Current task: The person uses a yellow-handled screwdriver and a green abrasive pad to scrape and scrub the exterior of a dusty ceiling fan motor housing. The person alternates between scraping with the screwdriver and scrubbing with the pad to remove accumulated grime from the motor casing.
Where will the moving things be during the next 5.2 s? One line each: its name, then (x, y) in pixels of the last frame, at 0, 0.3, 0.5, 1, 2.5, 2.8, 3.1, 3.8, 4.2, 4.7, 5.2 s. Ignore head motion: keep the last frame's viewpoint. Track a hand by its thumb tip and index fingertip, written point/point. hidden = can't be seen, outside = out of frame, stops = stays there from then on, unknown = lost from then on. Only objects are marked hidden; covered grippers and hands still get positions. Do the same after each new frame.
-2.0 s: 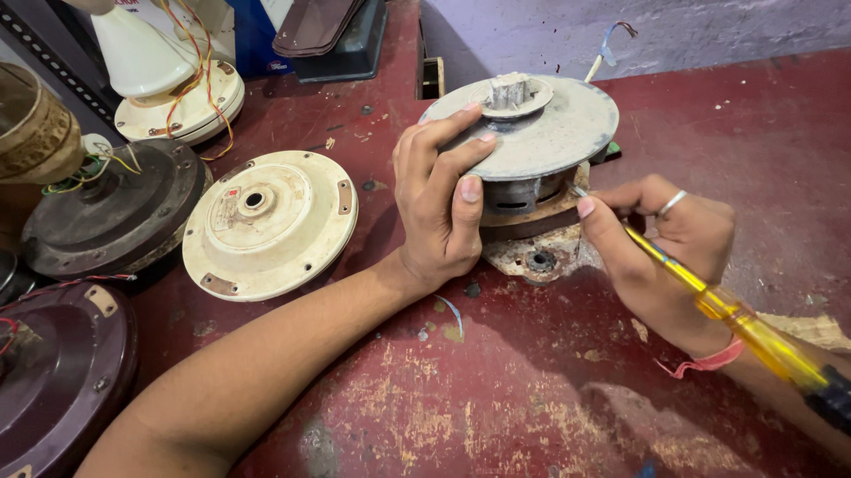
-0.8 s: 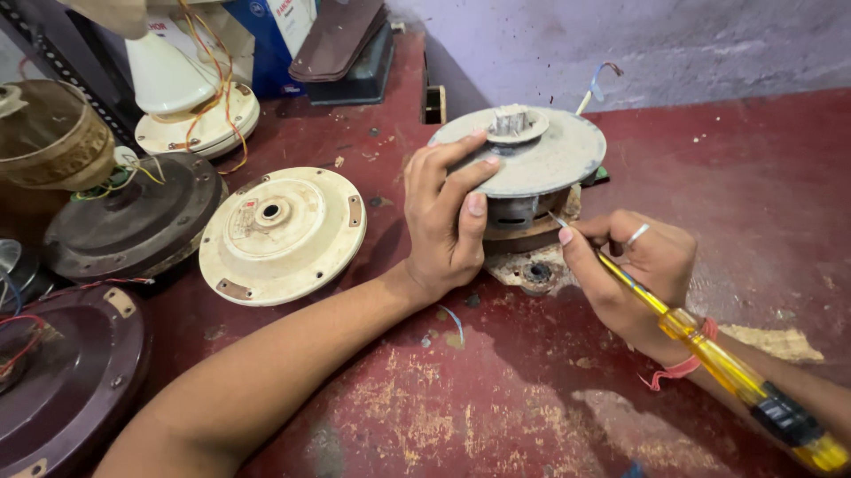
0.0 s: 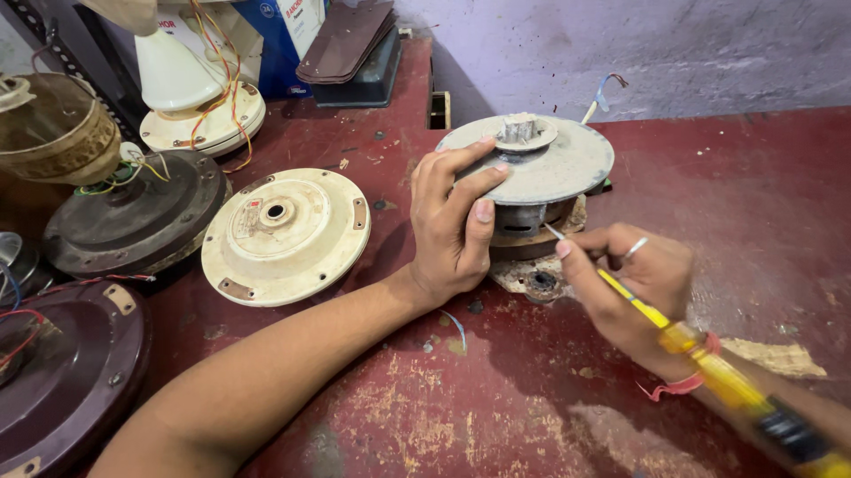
yellow-handled screwdriver: (686, 344) (675, 351) (692, 336) (678, 353) (696, 324) (698, 322) (698, 336) (700, 330) (716, 310) (697, 342) (701, 333)
right hand: (568, 243)/(575, 246) (561, 247)/(572, 249) (582, 235)/(587, 245) (567, 247)/(578, 250) (595, 216)/(596, 225) (594, 218)/(596, 225) (591, 227)/(596, 235) (595, 217)/(596, 227) (600, 213)/(603, 231) (582, 230)/(593, 238) (583, 233)/(595, 243)

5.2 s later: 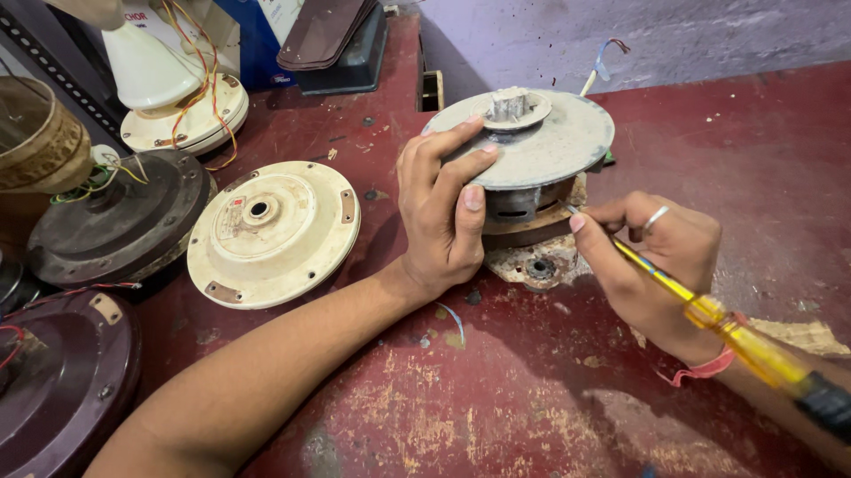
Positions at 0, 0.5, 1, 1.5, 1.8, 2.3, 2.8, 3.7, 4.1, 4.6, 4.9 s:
yellow-handled screwdriver: (710, 316) (699, 330) (721, 314) (708, 317) (711, 314) (707, 317) (704, 319) (701, 321) (705, 318) stops

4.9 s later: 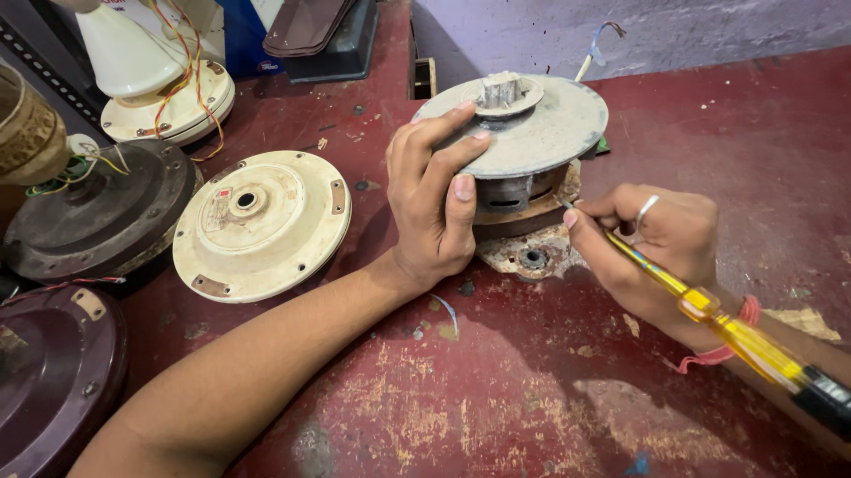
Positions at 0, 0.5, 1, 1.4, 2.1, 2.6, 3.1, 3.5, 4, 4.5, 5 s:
yellow-handled screwdriver: (702, 307) (686, 316) (680, 326) (684, 320) (670, 328) (687, 313) (715, 278) (714, 288) (701, 301) stops
right hand: (568, 209)/(586, 217) (573, 199)/(581, 199) (564, 218)/(574, 220) (565, 213)/(578, 218) (555, 217)/(568, 223) (558, 209)/(571, 221) (586, 180)/(591, 199) (585, 191)/(590, 207) (583, 191)/(591, 191) (577, 197)/(587, 204) (571, 207)/(586, 215)

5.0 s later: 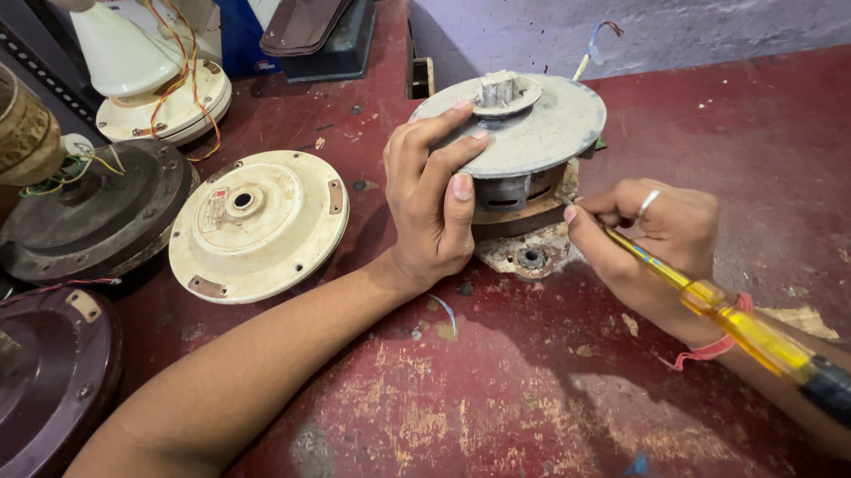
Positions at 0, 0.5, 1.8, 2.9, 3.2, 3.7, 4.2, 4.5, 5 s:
yellow-handled screwdriver: (706, 300) (700, 306) (670, 305) (697, 191) (760, 195) outside outside (687, 138) (671, 170)
dusty motor with grey disc top: (513, 153) (513, 153) (515, 159) (517, 152) (517, 156) (526, 162) stops
left hand: (466, 176)/(482, 136) (466, 176)/(482, 136) (467, 177)/(485, 136) (469, 172)/(485, 126) (469, 175)/(484, 129) (487, 192)/(472, 112) (475, 185)/(478, 130) stops
right hand: (570, 205)/(585, 213) (577, 206)/(584, 209) (573, 220)/(576, 221) (628, 195)/(642, 188) (610, 208)/(607, 194) (605, 183)/(603, 184) (718, 129)/(712, 126) (676, 156)/(687, 164) (673, 186)/(697, 174)

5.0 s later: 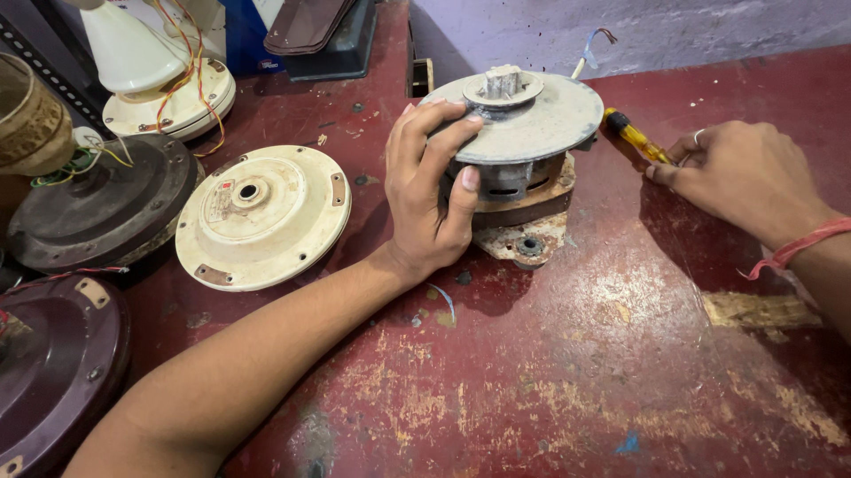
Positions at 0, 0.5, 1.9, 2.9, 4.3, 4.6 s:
green abrasive pad: hidden hidden (616, 141) (520, 211) (590, 252) (590, 252)
right hand: (661, 179)/(684, 168) (610, 170)/(607, 141) (639, 149)/(641, 142) (565, 215)/(554, 202) outside outside

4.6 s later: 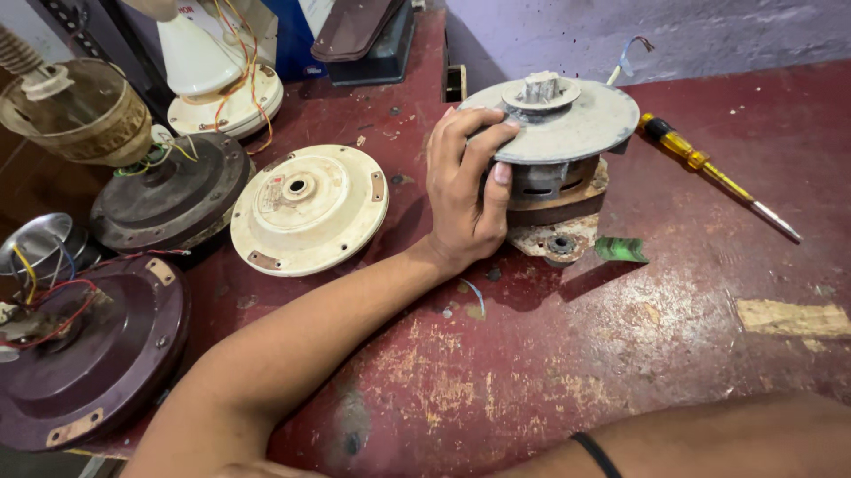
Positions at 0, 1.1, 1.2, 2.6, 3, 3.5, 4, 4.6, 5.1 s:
green abrasive pad: (621, 250) (621, 250) (621, 250) (593, 195) (605, 189) (589, 197) (590, 195) (580, 202) (621, 211)
left hand: (505, 164)/(509, 124) (500, 162)/(505, 123) (503, 164)/(509, 125) (518, 183)/(530, 129) stops
right hand: outside/(242, 473) (488, 310)/(513, 312) (601, 252)/(613, 253) (605, 220)/(610, 206) (613, 200)/(617, 200) (604, 212)/(610, 208) (604, 215)/(609, 206) (598, 226)/(604, 215) (593, 215)/(599, 202)

